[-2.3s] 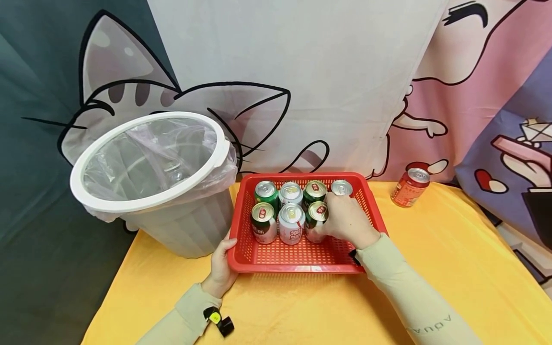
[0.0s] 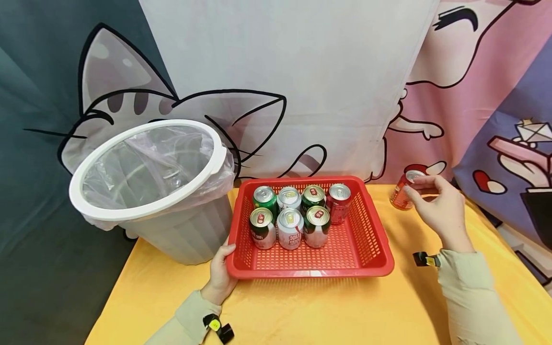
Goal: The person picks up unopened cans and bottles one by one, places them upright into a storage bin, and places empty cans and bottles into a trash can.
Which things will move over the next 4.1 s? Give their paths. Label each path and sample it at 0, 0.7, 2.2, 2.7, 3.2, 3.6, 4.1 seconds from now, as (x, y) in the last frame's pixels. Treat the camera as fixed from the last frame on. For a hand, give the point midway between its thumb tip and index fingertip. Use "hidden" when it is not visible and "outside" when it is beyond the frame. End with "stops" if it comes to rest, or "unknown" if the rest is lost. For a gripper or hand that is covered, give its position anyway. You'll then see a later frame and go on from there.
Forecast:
red cola can: (405, 190) (409, 190) (412, 190) (411, 195) (399, 195) (380, 203) (359, 216)
right hand: (411, 185) (419, 179) (418, 180) (416, 185) (402, 184) (381, 194) (357, 210)

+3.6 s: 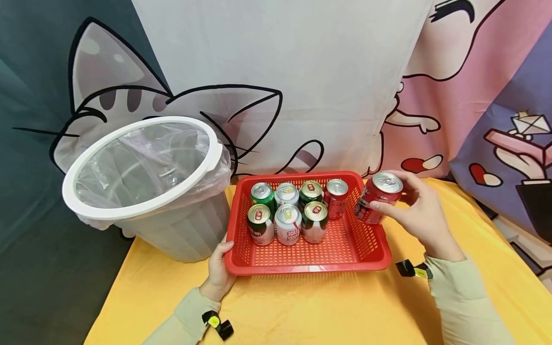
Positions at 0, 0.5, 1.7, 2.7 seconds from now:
red cola can: (378, 198) (357, 211) (343, 219) (341, 220)
right hand: (378, 189) (354, 205) (340, 216) (342, 216)

